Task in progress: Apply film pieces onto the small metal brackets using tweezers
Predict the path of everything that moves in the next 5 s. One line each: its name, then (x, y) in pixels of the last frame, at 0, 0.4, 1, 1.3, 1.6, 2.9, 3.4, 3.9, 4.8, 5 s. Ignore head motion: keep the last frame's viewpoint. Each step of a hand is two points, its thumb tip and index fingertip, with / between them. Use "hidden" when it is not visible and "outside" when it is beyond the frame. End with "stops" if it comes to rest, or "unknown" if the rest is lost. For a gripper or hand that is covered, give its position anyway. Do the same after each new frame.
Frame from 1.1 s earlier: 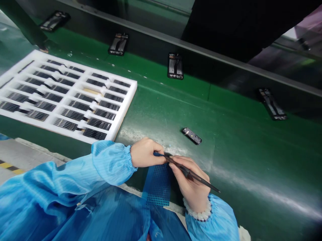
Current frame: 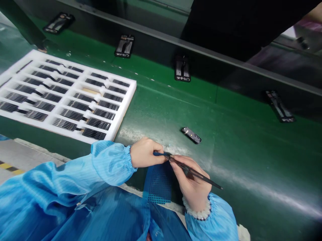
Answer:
black tweezers: (197, 174) (194, 174) (193, 173) (195, 171) (195, 172) (195, 170) (195, 168) (191, 169) (202, 170) (202, 171)
blue film sheet: (158, 181) (158, 181) (158, 181) (158, 181) (159, 181) (166, 179) (168, 180) (160, 184) stops
left hand: (165, 157)/(157, 161) (165, 158)/(157, 161) (164, 158)/(157, 161) (165, 158)/(157, 161) (165, 157)/(157, 161) (172, 162)/(165, 162) (170, 161)/(176, 157) (171, 161)/(172, 161) (168, 158)/(168, 161) (168, 158)/(168, 161)
right hand: (172, 164)/(173, 159) (171, 163)/(172, 158) (171, 163)/(171, 159) (172, 162)/(173, 157) (171, 163)/(172, 157) (179, 159)/(180, 150) (179, 159)/(178, 151) (175, 160)/(173, 152) (184, 163)/(183, 159) (183, 165)/(183, 161)

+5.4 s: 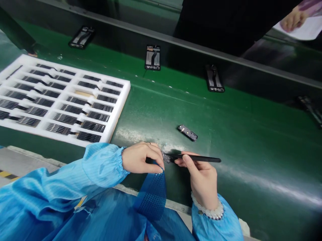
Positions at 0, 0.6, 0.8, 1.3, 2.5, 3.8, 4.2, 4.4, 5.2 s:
black tweezers: (196, 158) (195, 160) (193, 160) (193, 164) (179, 153) (201, 134) (199, 133) (199, 133) (196, 134)
blue film sheet: (152, 192) (152, 190) (152, 190) (152, 190) (156, 169) (157, 160) stops
small black metal bracket: (166, 157) (166, 157) (166, 157) (166, 157) (166, 145) (176, 133) (161, 119) (162, 114) hidden
left hand: (163, 169)/(163, 171) (157, 162)/(157, 164) (157, 162)/(156, 164) (157, 161)/(156, 164) (157, 146)/(160, 144) (169, 131)/(172, 125) (154, 117)/(156, 115) (154, 115)/(157, 113) (180, 127)/(179, 126)
right hand: (183, 155)/(181, 152) (180, 158)/(178, 156) (180, 157)/(178, 156) (179, 161)/(177, 159) (174, 148)/(173, 144) (193, 136)/(192, 129) (191, 136)/(191, 129) (192, 136)/(191, 129) (189, 136)/(188, 129)

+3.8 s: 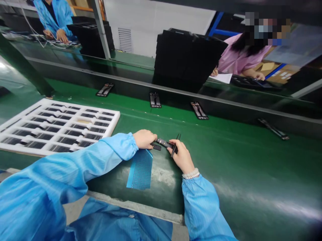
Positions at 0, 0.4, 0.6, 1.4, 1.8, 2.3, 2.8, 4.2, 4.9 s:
black tweezers: (175, 146) (174, 145) (174, 146) (171, 146) (171, 147) (176, 150) (175, 145) (158, 135) (157, 135)
small black metal bracket: (165, 143) (165, 143) (166, 144) (165, 145) (163, 145) (149, 126) (142, 130) (148, 138) hidden
small black metal bracket: (156, 147) (144, 136) (145, 133) hidden hidden (144, 137) (144, 137) hidden hidden
left hand: (151, 146)/(154, 141) (139, 136)/(141, 134) (139, 134)/(141, 133) (158, 142)/(159, 141) (157, 148)/(161, 140) (145, 130)/(146, 126) (139, 132)/(142, 130) (147, 141)/(148, 136) (88, 122)/(94, 116)
right hand: (170, 148)/(169, 142) (169, 149)/(168, 143) (170, 149)/(168, 143) (166, 149)/(165, 143) (164, 149)/(164, 144) (168, 148)/(174, 141) (165, 144)/(170, 139) (149, 133)/(154, 133) (149, 133)/(154, 132)

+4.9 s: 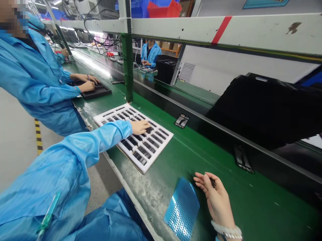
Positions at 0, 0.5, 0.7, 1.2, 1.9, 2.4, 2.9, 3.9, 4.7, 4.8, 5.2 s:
black tweezers: (213, 182) (213, 182) (215, 183) (220, 188) (248, 227) (258, 236) (261, 239) (228, 225) (226, 224) (226, 224) (228, 225)
blue film sheet: (183, 208) (183, 208) (183, 208) (183, 208) (183, 208) (183, 208) (181, 213) (186, 223) (185, 227) stops
small black metal bracket: hidden hidden hidden hidden (202, 177) (198, 186) (200, 193) stops
left hand: (145, 130)/(151, 127) (143, 128)/(147, 128) (139, 131)/(141, 132) (139, 133)/(141, 134) (195, 176)/(198, 172) (191, 186)/(198, 181) (186, 199)/(194, 187) (191, 206)/(193, 205) (191, 207)/(190, 209) stops
right hand: (205, 174)/(206, 174) (206, 176)/(206, 176) (207, 176)/(207, 175) (212, 180)/(212, 180) (234, 211)/(233, 209) (248, 220)/(244, 216) (248, 222)/(236, 211) (208, 214)/(208, 205) (205, 214)/(204, 206) (205, 213)/(204, 206) (208, 214)/(207, 207)

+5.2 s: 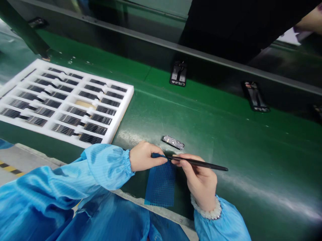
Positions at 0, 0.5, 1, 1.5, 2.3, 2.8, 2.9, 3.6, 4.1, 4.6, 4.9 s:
black tweezers: (199, 163) (197, 163) (196, 162) (195, 163) (211, 149) (206, 147) (206, 147) (217, 159) (187, 156) (193, 148) (190, 148)
blue film sheet: (161, 181) (161, 182) (160, 182) (160, 183) (159, 183) (159, 184) (159, 185) (160, 181) (159, 178) (160, 175) (160, 179)
left hand: (166, 159)/(164, 162) (166, 160)/(163, 162) (166, 161)/(162, 164) (165, 160)/(161, 165) (169, 162)/(165, 163) (169, 161)/(165, 162) (169, 161)/(165, 162) (168, 158)/(166, 158) (166, 153)/(165, 154) (167, 152)/(164, 152) (168, 155)/(169, 154)
right hand: (181, 161)/(179, 156) (178, 161)/(175, 155) (178, 161)/(176, 156) (178, 162)/(175, 156) (197, 146)/(195, 144) (193, 143)/(192, 142) (194, 143)/(192, 142) (201, 151)/(201, 142) (177, 154)/(176, 147) (181, 147)/(186, 141) (178, 147)/(183, 141)

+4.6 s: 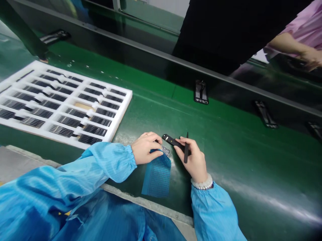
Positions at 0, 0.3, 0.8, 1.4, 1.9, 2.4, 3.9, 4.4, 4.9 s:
black tweezers: (187, 148) (184, 149) (190, 143) (181, 169) (202, 165) (194, 169) (192, 167) (200, 159) (195, 151)
blue film sheet: (157, 174) (157, 178) (159, 177) (161, 176) (162, 178) (158, 179) (157, 180) (154, 180) (151, 182)
small black metal bracket: (164, 150) (164, 151) (168, 147) (167, 144) stops
left hand: (163, 153)/(160, 153) (164, 156)/(165, 154) (163, 157)/(163, 156) (166, 161)/(171, 152) (167, 163)/(165, 164) (164, 163)/(163, 163) (164, 163)/(163, 164) (163, 162)/(161, 163) (162, 161)/(160, 162)
right hand: (176, 148)/(180, 142) (174, 148)/(178, 142) (181, 143)/(186, 136) (170, 164)/(173, 162) (192, 163)/(191, 150) (178, 168)/(178, 161) (178, 166)/(176, 161) (187, 156)/(185, 153) (184, 148)/(182, 147)

